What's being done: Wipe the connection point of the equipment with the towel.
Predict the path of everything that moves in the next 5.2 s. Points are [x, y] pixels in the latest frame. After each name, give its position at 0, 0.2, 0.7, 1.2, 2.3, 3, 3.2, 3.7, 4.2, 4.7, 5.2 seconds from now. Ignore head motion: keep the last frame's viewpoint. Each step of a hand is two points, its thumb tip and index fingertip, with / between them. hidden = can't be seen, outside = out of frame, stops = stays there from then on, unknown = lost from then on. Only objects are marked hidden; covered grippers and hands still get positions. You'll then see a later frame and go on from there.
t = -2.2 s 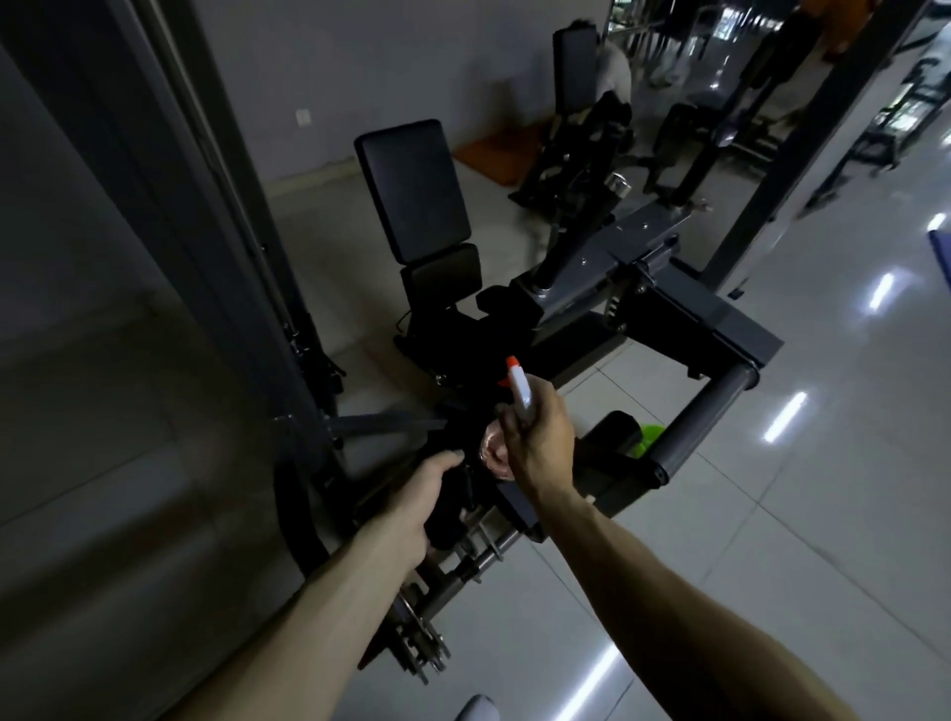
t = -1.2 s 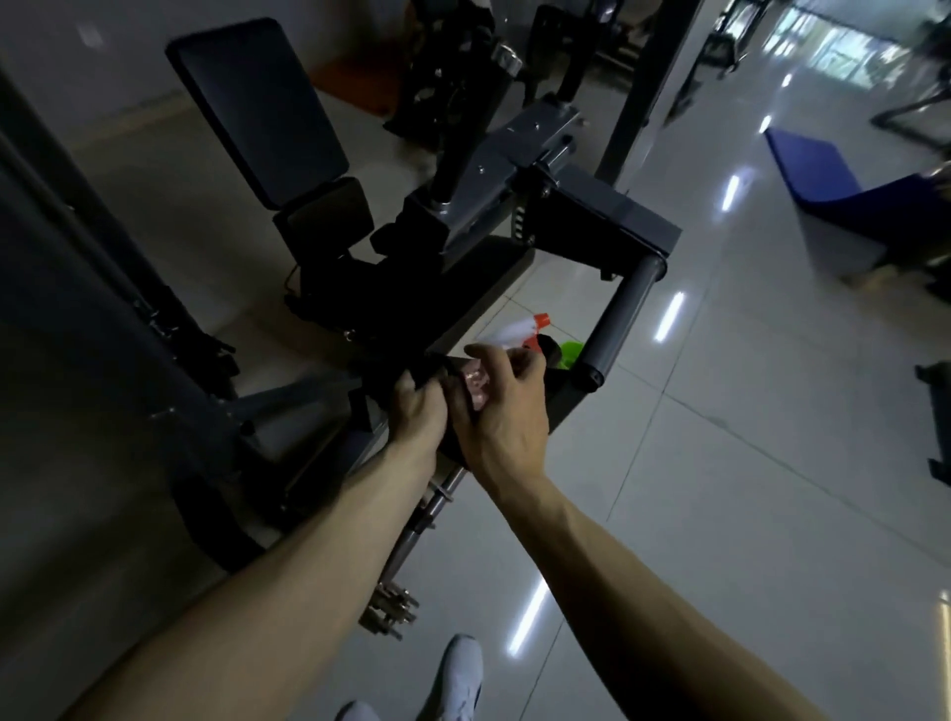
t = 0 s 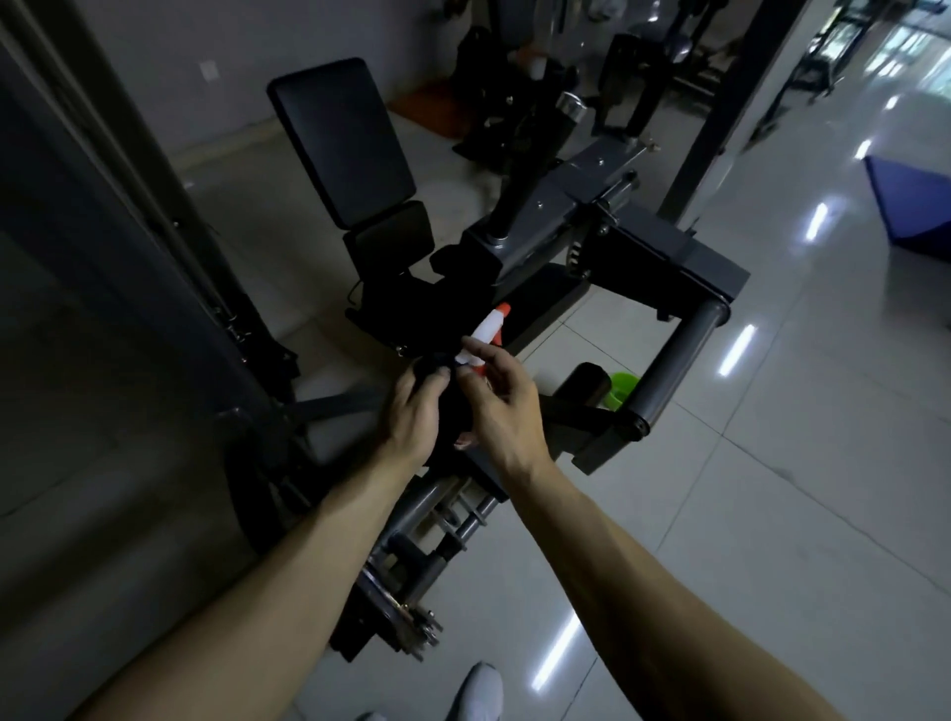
pink spray bottle with white and red trigger head: [478, 357] [483, 364] [492, 393] [494, 391] [497, 384] stops
black towel: [444, 398] [454, 422] [399, 476] [415, 510] [440, 544] [435, 544] [471, 561] [477, 554] [471, 544] [487, 588] [438, 541]
left hand: [450, 368]/[443, 362] [457, 386]/[442, 382] [390, 422]/[406, 434] [409, 464]/[419, 481] [433, 568]/[416, 564] [443, 568]/[421, 557] [449, 571]/[422, 563] [446, 569]/[421, 560] stops
right hand: [463, 365]/[461, 343] [487, 368]/[483, 354] [507, 381]/[536, 358] [504, 411]/[538, 371] [434, 550]/[427, 529] [430, 527]/[432, 536] [470, 532]/[459, 545] [470, 530]/[463, 545] [464, 524]/[459, 537] [480, 558]/[473, 577] [430, 528]/[431, 539]

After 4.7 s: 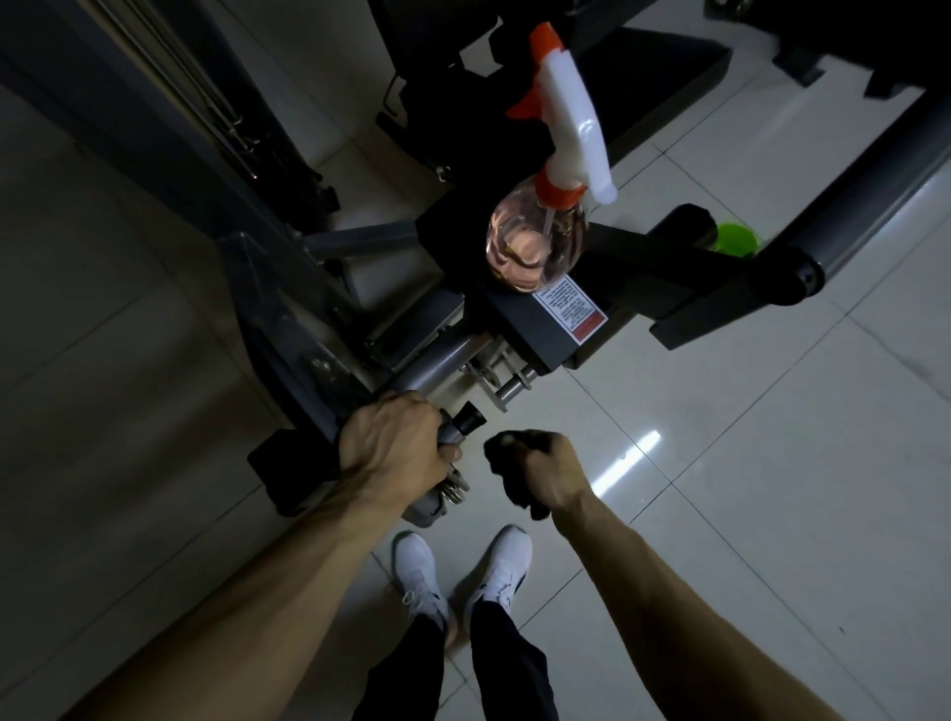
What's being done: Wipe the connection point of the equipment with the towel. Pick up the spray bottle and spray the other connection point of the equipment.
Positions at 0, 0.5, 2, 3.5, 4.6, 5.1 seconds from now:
pink spray bottle with white and red trigger head: [551, 190] [551, 190] [551, 190] [552, 505] [500, 432] [518, 444]
black towel: [513, 468] [456, 409] [535, 493] [598, 456] [548, 429] [529, 424]
left hand: [463, 441]/[435, 429] [459, 437]/[430, 425] [451, 420]/[460, 407] [563, 489]/[521, 466] [514, 434]/[491, 423] [529, 450]/[510, 439]
right hand: [508, 434]/[497, 454] [448, 393]/[450, 406] [525, 468]/[533, 476] [588, 438]/[585, 443] [547, 417]/[545, 423] [530, 423]/[525, 411]

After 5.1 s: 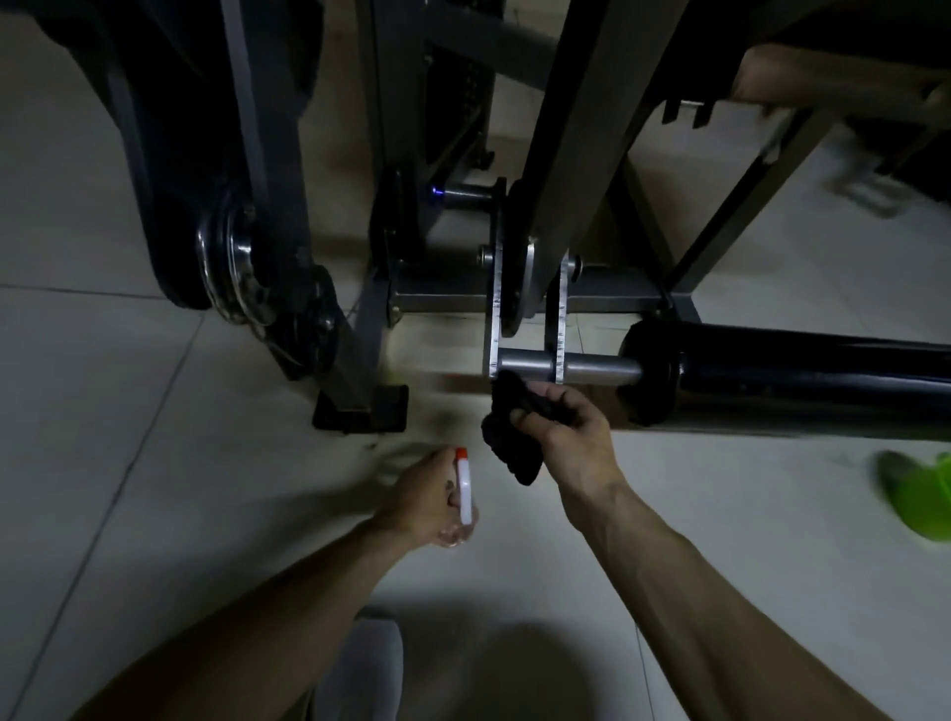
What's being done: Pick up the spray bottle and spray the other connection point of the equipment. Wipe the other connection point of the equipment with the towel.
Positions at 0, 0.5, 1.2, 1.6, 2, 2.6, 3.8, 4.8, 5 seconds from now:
black towel: [514, 427] [460, 293] [424, 184] [415, 200] [438, 210] [443, 220] [460, 256] [433, 174] [429, 195]
left hand: [472, 507]/[457, 469] [470, 285]/[459, 276] [420, 170]/[409, 185] [425, 183]/[444, 197] [426, 178]/[454, 192] [427, 181]/[451, 204] [445, 218]/[469, 223] [438, 176]/[426, 167] [444, 175]/[423, 180]
right hand: [519, 424]/[526, 398] [464, 303]/[470, 273] [527, 207]/[574, 210] [526, 205]/[576, 206] [522, 199]/[575, 203] stops

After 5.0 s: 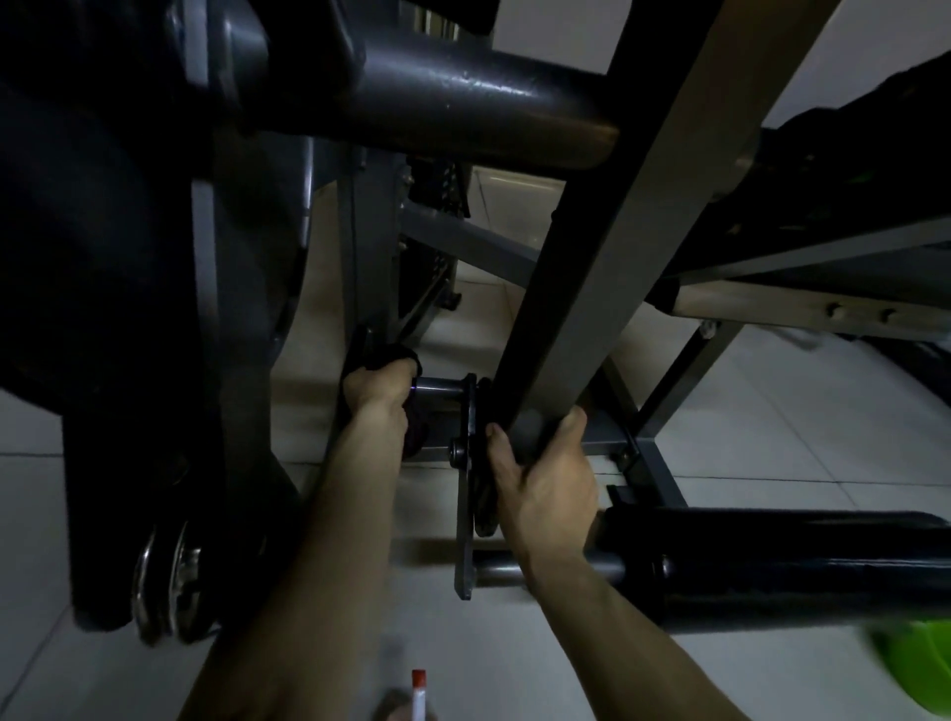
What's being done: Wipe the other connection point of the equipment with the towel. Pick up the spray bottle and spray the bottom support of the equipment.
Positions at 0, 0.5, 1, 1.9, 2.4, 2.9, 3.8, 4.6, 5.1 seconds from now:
pink spray bottle with white and red trigger head: [416, 702] [416, 702] [416, 702] outside outside hidden hidden outside outside
black towel: [401, 379] [391, 443] [409, 388] [352, 717] hidden hidden hidden outside outside
left hand: [417, 365]/[396, 362] [397, 435]/[391, 410] [412, 408]/[408, 371] [385, 644]/[373, 645] outside unknown
right hand: [493, 425]/[544, 414] [492, 422]/[546, 415] [494, 423]/[546, 411] outside outside unknown

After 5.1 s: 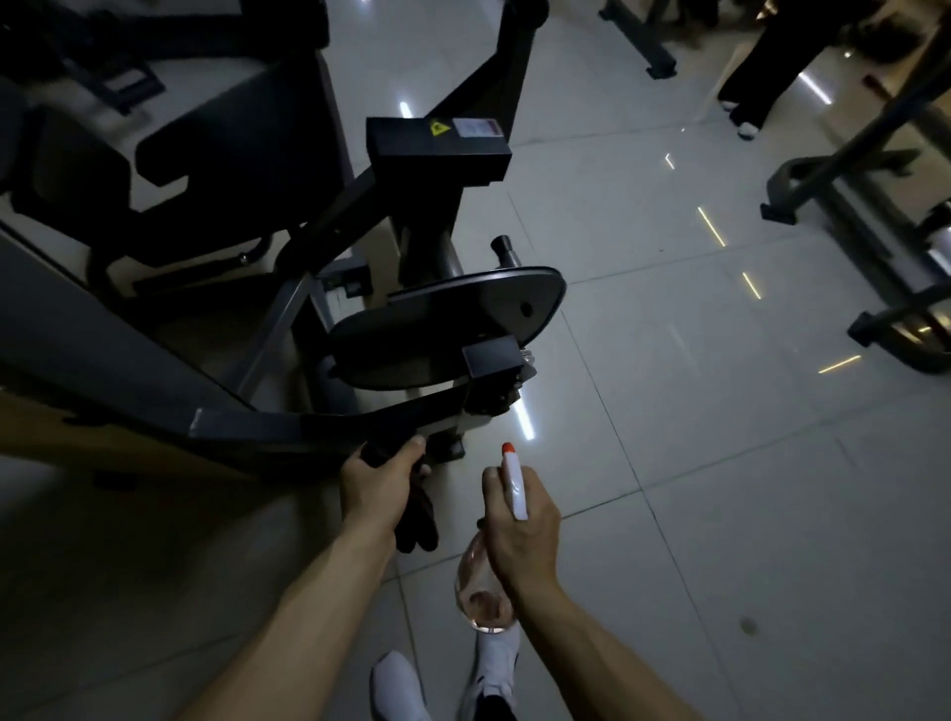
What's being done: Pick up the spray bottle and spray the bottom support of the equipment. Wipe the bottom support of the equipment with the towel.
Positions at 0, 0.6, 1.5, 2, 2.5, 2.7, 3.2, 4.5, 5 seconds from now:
pink spray bottle with white and red trigger head: [492, 547] [371, 397] stops
black towel: [412, 502] [324, 501] [537, 433] [526, 400] [530, 402] [510, 415] [503, 426] [510, 404] [491, 403]
left hand: [419, 440]/[414, 448] [318, 445]/[312, 457] [486, 402]/[488, 420] [508, 379]/[479, 373] [514, 375]/[479, 389] [519, 376]/[482, 393] [510, 378]/[487, 392] [470, 436]/[475, 422] [463, 425]/[478, 395]
right hand: [492, 469]/[493, 490] [365, 398]/[369, 383] [539, 427]/[561, 403] [529, 389]/[519, 379] [528, 400]/[523, 384] [515, 411]/[501, 401] [508, 416]/[504, 400] [513, 412]/[508, 387] [503, 410]/[487, 396]

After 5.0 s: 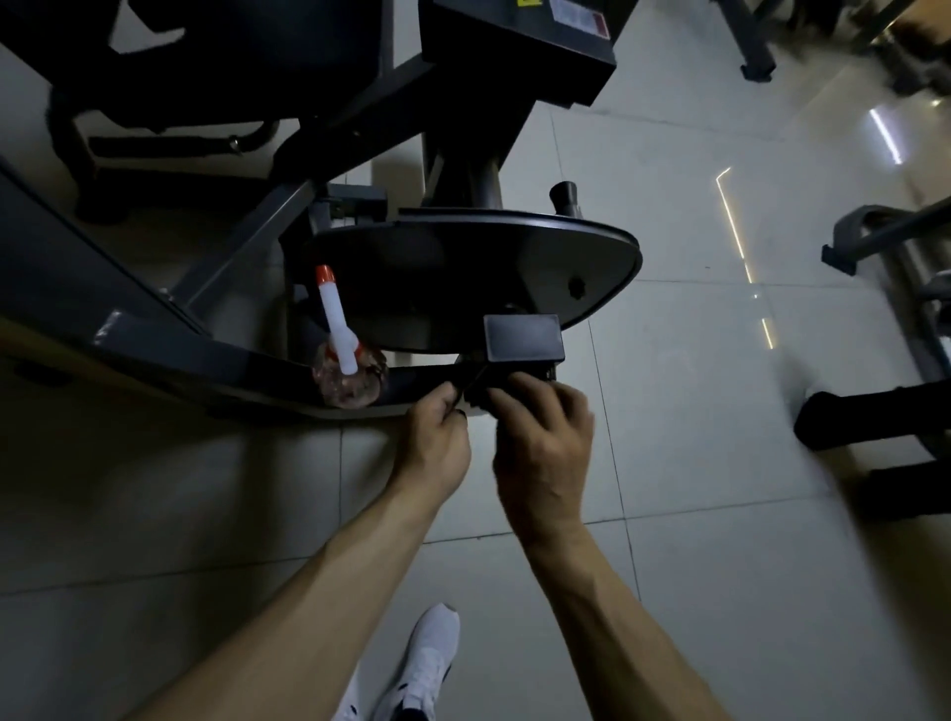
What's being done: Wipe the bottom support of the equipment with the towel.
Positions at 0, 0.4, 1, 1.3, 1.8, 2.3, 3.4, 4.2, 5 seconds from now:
black towel: [502, 398] [514, 393] [444, 449] [488, 427] [488, 419] [485, 424] [539, 426] [530, 420] [526, 434]
left hand: [457, 418]/[488, 383] [454, 423]/[475, 382] [434, 412]/[467, 411] [476, 395]/[457, 394] [466, 397]/[453, 402] [472, 402]/[466, 413] [473, 400]/[490, 393] [494, 338]/[494, 385] [498, 336]/[488, 391]
right hand: [516, 411]/[500, 388] [533, 405]/[523, 383] [434, 436]/[447, 390] [563, 429]/[574, 389] [526, 395]/[528, 384] [528, 394]/[530, 386] [550, 407]/[551, 385] [541, 402]/[557, 389] [538, 420]/[551, 409]

